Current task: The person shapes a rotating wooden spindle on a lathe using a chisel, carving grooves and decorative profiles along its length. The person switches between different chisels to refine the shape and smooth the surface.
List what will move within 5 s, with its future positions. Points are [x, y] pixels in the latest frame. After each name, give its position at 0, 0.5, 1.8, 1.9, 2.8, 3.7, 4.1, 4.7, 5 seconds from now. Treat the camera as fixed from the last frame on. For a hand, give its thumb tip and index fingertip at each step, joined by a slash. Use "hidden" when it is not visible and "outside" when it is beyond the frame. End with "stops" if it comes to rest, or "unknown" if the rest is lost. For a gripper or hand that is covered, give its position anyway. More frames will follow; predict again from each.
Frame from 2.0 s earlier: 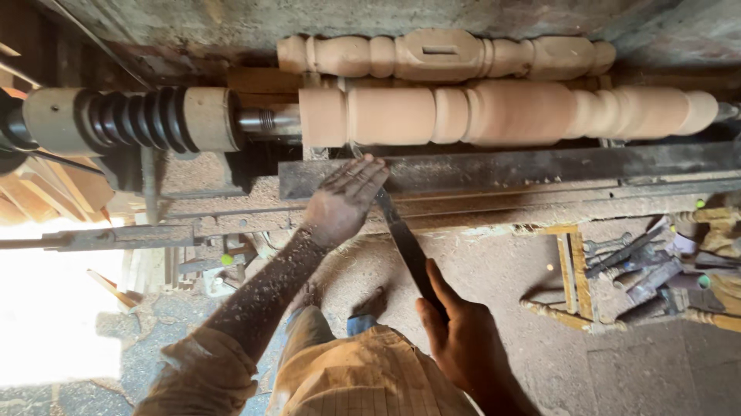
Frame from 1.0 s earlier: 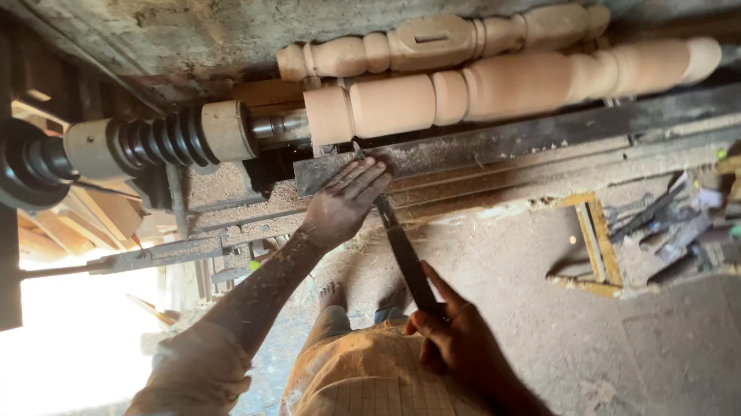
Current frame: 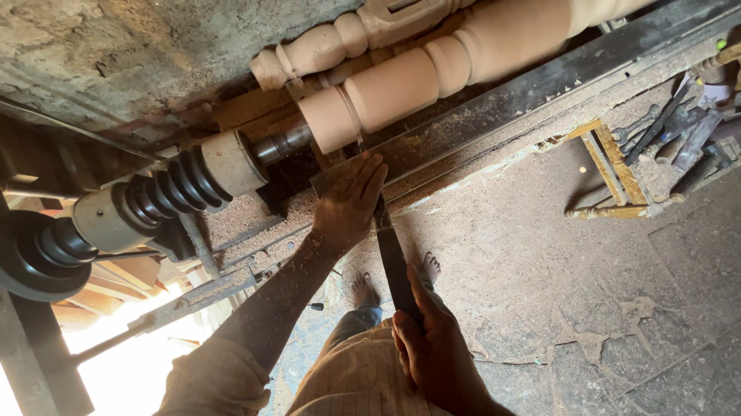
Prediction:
long flat metal chisel: [390, 248] [387, 247] [393, 238] [395, 239] [413, 232] [427, 206] [404, 236] [421, 222] [423, 212]
right hand: [394, 316]/[409, 267] [390, 314]/[405, 261] [401, 308]/[415, 261] [402, 310]/[413, 258] [438, 308]/[449, 257] [477, 252]/[467, 206] [432, 308]/[441, 259] [471, 291]/[469, 240] [479, 270]/[472, 221]

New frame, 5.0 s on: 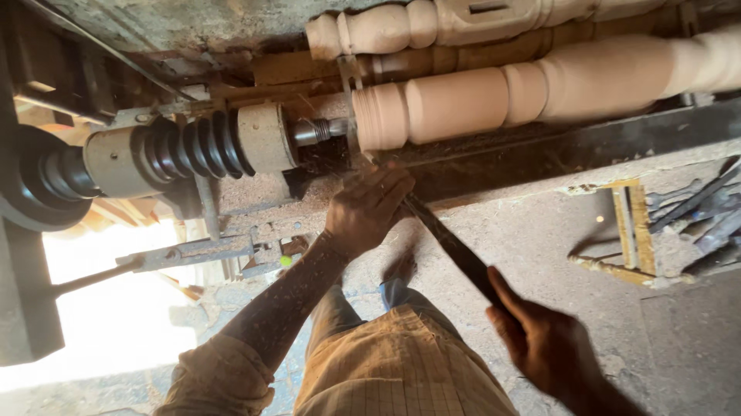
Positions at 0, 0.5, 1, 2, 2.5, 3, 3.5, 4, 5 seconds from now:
long flat metal chisel: [446, 239] [421, 255] [416, 261] [444, 248] [411, 264] [436, 250] [456, 241] [421, 267] [444, 247]
left hand: [415, 204]/[407, 181] [406, 197]/[413, 186] [407, 200]/[418, 197] [416, 210]/[410, 183] [403, 200]/[411, 190] [413, 208]/[411, 191] [411, 206]/[403, 176] [393, 188]/[405, 177] [411, 211]/[403, 180]
right hand: [485, 315]/[493, 262] [431, 339]/[453, 298] [417, 354]/[444, 311] [477, 324]/[489, 276] [405, 346]/[435, 304] [466, 338]/[481, 288] [492, 301]/[491, 251] [428, 334]/[454, 290] [473, 319]/[482, 265]

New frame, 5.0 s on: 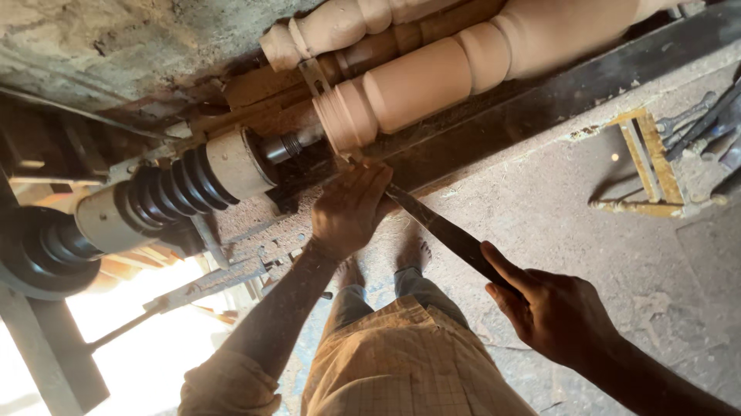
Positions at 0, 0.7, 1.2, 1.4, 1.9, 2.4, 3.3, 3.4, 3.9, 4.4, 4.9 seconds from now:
long flat metal chisel: [441, 229] [430, 241] [405, 256] [424, 253] [432, 230] [407, 252] [429, 233] [426, 239] [430, 242] [431, 237] [408, 259]
left hand: [401, 201]/[386, 171] [390, 192]/[383, 166] [390, 192]/[396, 178] [395, 199]/[395, 181] [399, 200]/[383, 173] [393, 196]/[396, 180] [401, 199]/[389, 177] [395, 203]/[386, 180] [391, 214]/[384, 181] [399, 202]/[389, 179] [374, 186]/[393, 171]
right hand: [485, 294]/[484, 238] [461, 307]/[469, 257] [418, 339]/[438, 291] [449, 331]/[463, 281] [476, 297]/[476, 241] [424, 342]/[444, 294] [475, 305]/[479, 253] [455, 304]/[459, 254] [459, 306]/[458, 255] [469, 303]/[473, 250] [421, 330]/[442, 284]

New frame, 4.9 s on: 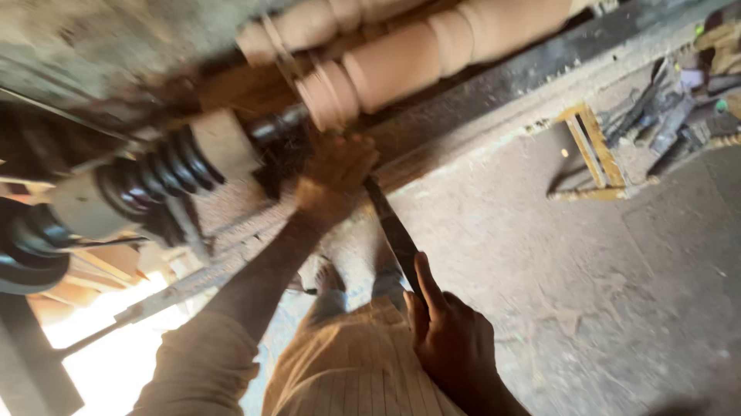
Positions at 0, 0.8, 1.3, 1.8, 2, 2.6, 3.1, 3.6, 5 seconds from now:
long flat metal chisel: [395, 231] [437, 208] [446, 191] [456, 189] [459, 191] [470, 187] [460, 201] [445, 198] [440, 187]
left hand: [356, 167]/[375, 149] [329, 280]/[308, 251] [349, 356]/[326, 354] [340, 400]/[321, 396] [334, 348]/[328, 356] [342, 283]/[309, 275] [433, 151]/[459, 122] [437, 144]/[448, 112] [437, 137]/[450, 104]
right hand: [413, 297]/[429, 251] [473, 266]/[482, 237] [498, 237]/[488, 220] [510, 226]/[499, 221] [513, 231]/[500, 219] [525, 235]/[516, 223] [482, 277]/[483, 231] [449, 262]/[463, 223] [435, 254]/[454, 221]

